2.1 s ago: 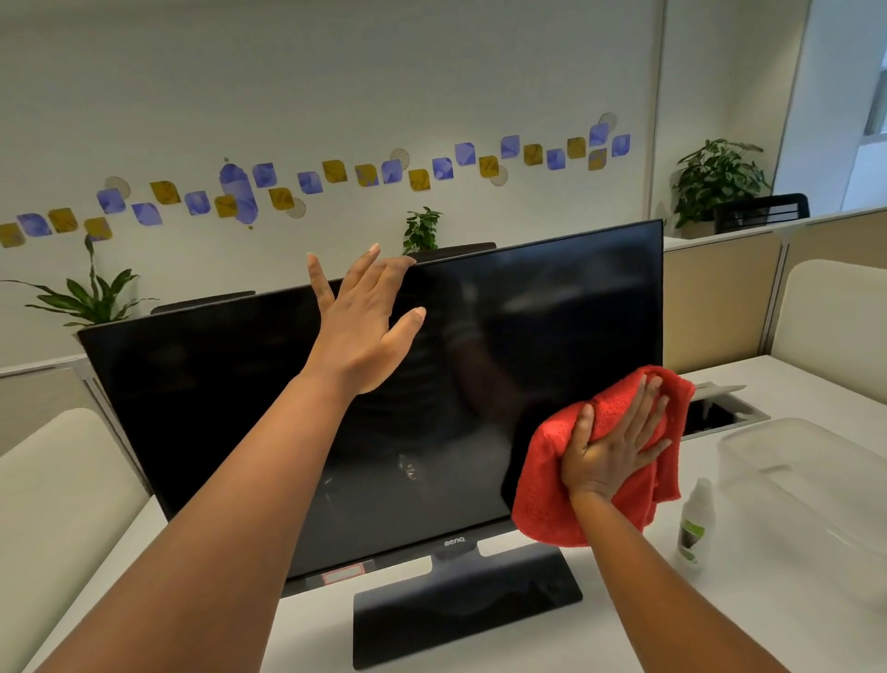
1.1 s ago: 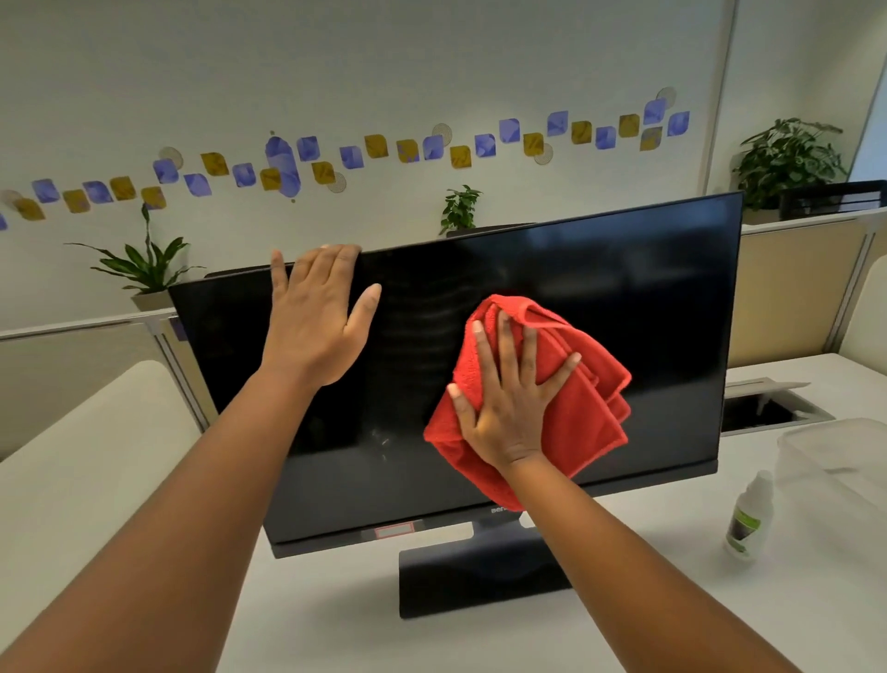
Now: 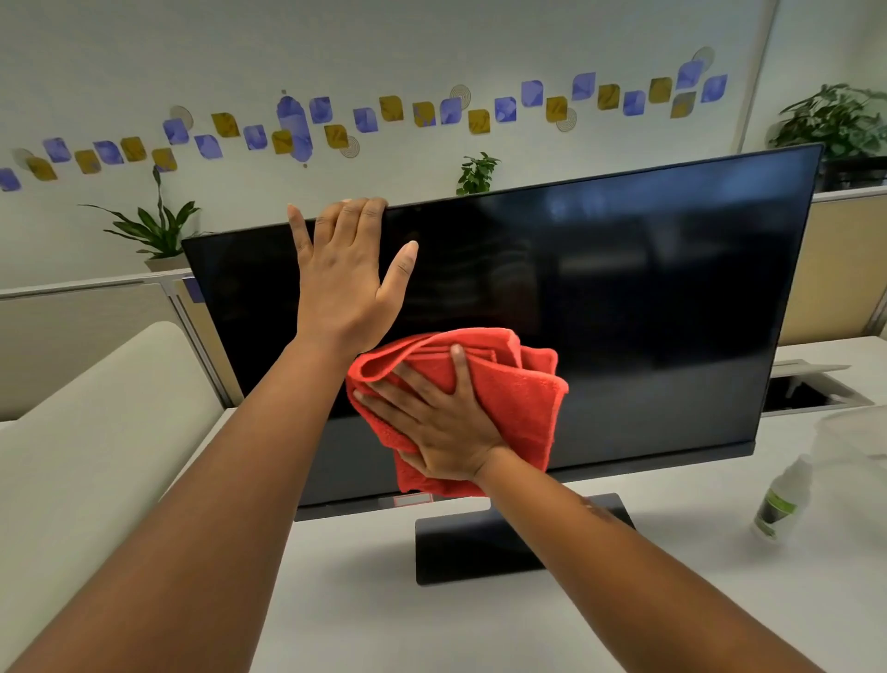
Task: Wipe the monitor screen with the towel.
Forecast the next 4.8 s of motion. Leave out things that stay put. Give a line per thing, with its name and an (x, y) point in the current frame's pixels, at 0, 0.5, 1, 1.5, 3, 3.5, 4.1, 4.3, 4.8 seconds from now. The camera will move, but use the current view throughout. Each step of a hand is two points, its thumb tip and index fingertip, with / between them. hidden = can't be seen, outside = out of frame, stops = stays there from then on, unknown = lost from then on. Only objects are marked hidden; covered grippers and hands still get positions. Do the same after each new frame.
red towel: (460, 409) (459, 466) (628, 445) (580, 389) (683, 445) (616, 454) (644, 395) (658, 394) (585, 399)
left hand: (407, 241)/(380, 198) (403, 241)/(380, 197) (405, 242)/(382, 198) (537, 228)/(514, 163) (549, 223)/(535, 172) (546, 222)/(531, 169) (543, 221)/(531, 167) (548, 224)/(532, 168) (553, 225)/(533, 168)
right hand: (392, 436)/(368, 381) (413, 496)/(383, 456) (561, 430)/(568, 376) (505, 364)/(529, 303) (739, 396)/(780, 405) (654, 382)/(705, 396) (608, 336)/(652, 304) (637, 329)/(686, 299) (510, 373)/(543, 317)

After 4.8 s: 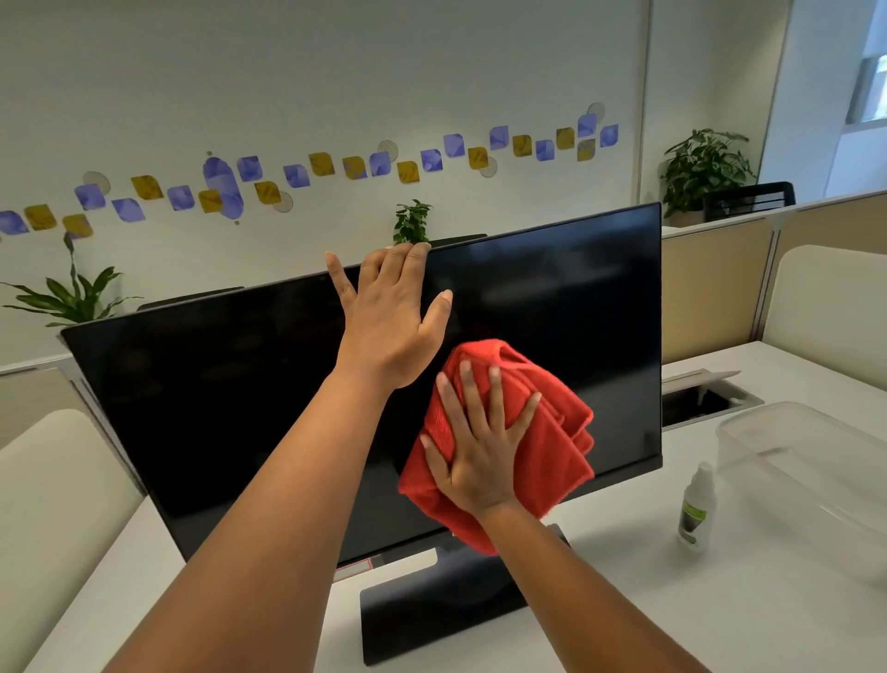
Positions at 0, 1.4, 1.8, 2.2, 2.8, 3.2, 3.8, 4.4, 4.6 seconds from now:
red towel: (499, 441) (543, 316) (476, 332) (379, 355) (267, 383) (235, 391) (311, 487) (290, 484) (291, 518)
left hand: (440, 287)/(421, 235) (373, 315)/(341, 238) (119, 345)/(82, 292) (109, 361)/(89, 298) (49, 329)/(97, 299) (42, 320)/(16, 272) (121, 334)/(121, 300) (148, 340)/(115, 300) (153, 345)/(117, 300)
right hand: (428, 425)/(451, 367) (477, 266)/(514, 213) (398, 288)/(430, 233) (281, 330)/(308, 265) (154, 383)/(162, 300) (124, 419)/(101, 343) (237, 520)/(199, 468) (199, 508)/(177, 442) (210, 559)/(174, 501)

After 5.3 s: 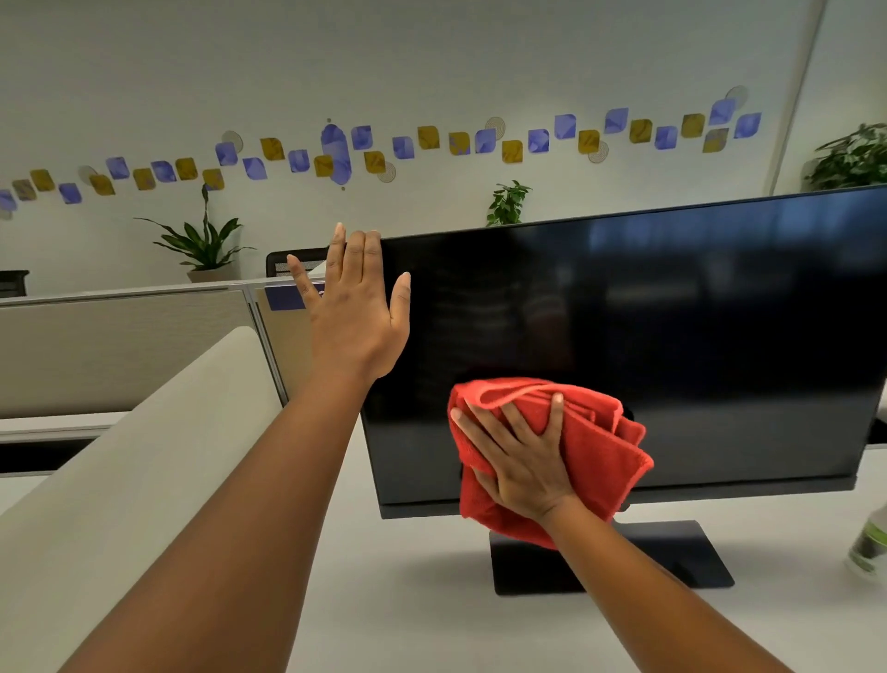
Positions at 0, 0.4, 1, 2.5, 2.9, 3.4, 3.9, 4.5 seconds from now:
red towel: (547, 458) (465, 451) (522, 502) (676, 422) (793, 377) (737, 314) (819, 430) (656, 512)
left hand: (400, 270)/(367, 223) (401, 271)/(365, 225) (398, 276)/(367, 227) (577, 244)/(558, 205) (587, 243)/(564, 204) (587, 243)/(561, 207) (576, 243)/(560, 212) (591, 243)/(561, 206)
right hand: (470, 457)/(455, 401) (397, 470)/(375, 420) (481, 535)/(446, 501) (588, 412)/(610, 346) (746, 317)/(803, 276) (659, 269)/(717, 202) (829, 365)/outside (681, 457)/(727, 452)

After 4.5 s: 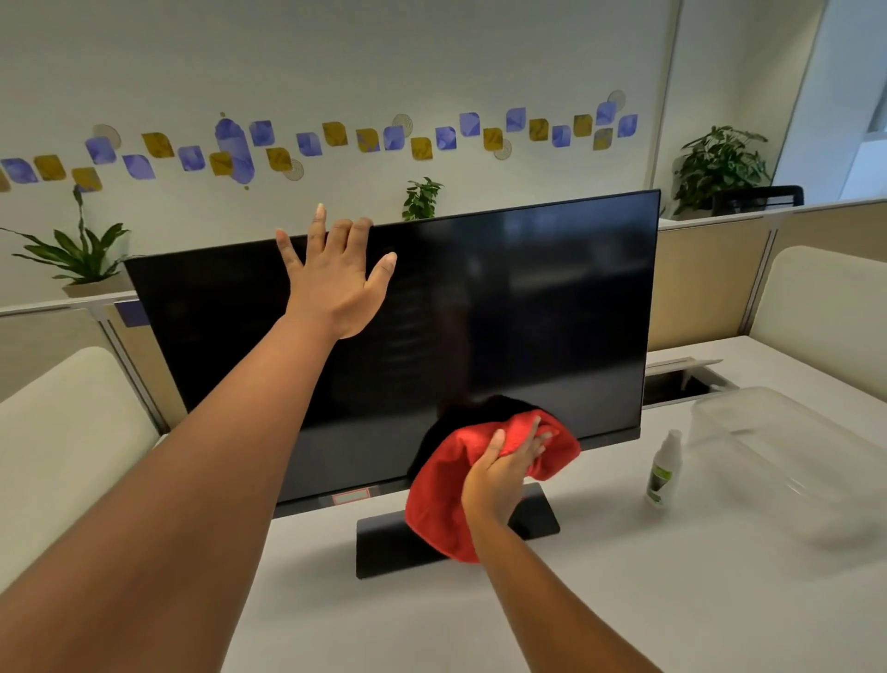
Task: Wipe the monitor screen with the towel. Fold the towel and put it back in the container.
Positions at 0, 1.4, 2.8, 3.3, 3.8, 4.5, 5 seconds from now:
red towel: (482, 479) (476, 613) outside outside outside (495, 618) (495, 630)
left hand: (384, 249)/(364, 215) (460, 546)/(446, 547) outside/(440, 623) outside/(468, 646) (446, 672)/outside (426, 590)/(402, 584) (476, 635)/(456, 575)
right hand: (499, 428)/(539, 419) (528, 514)/(507, 482) outside outside outside (531, 539)/(523, 538) (503, 615)/(501, 563)

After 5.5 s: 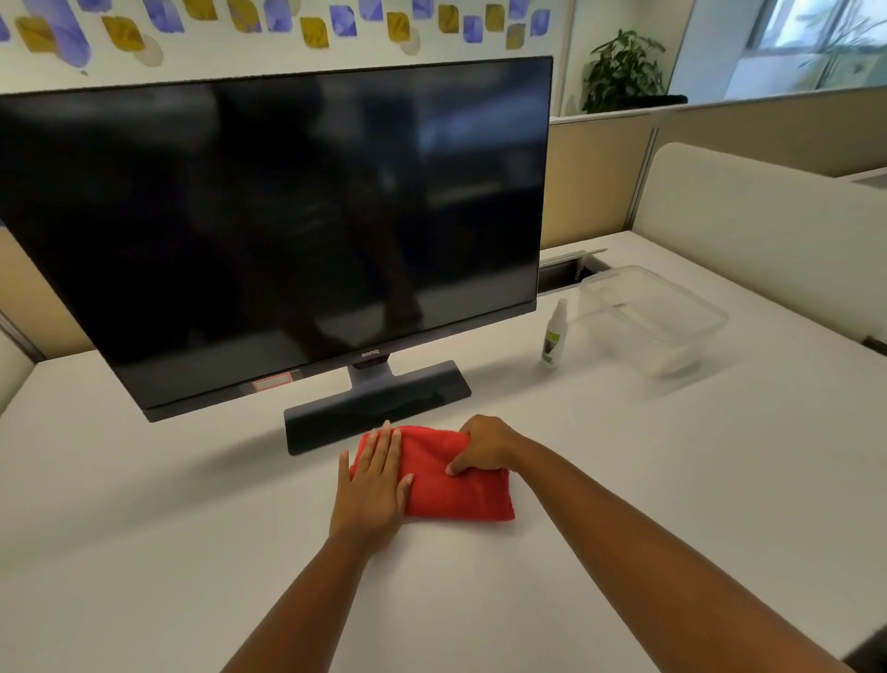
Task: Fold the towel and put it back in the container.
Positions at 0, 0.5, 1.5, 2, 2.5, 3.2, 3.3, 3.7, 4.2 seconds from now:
red towel: (437, 473) (548, 394) (667, 288) (658, 301) (649, 305) (679, 284) stops
small white spray bottle: (554, 334) (554, 334) (554, 334) (554, 334) (554, 334) (554, 334) (555, 333) (579, 293) (619, 266)
left hand: (413, 464)/(394, 421) (467, 427)/(445, 385) (537, 383)/(511, 355) stops
right hand: (444, 469)/(459, 449) (534, 389)/(550, 373) (663, 281)/(672, 280) (669, 287)/(672, 280) (656, 342)/(641, 325) (544, 326)/(545, 307) (545, 335)/(544, 314) (572, 292)/(575, 279) (612, 265)/(624, 247)

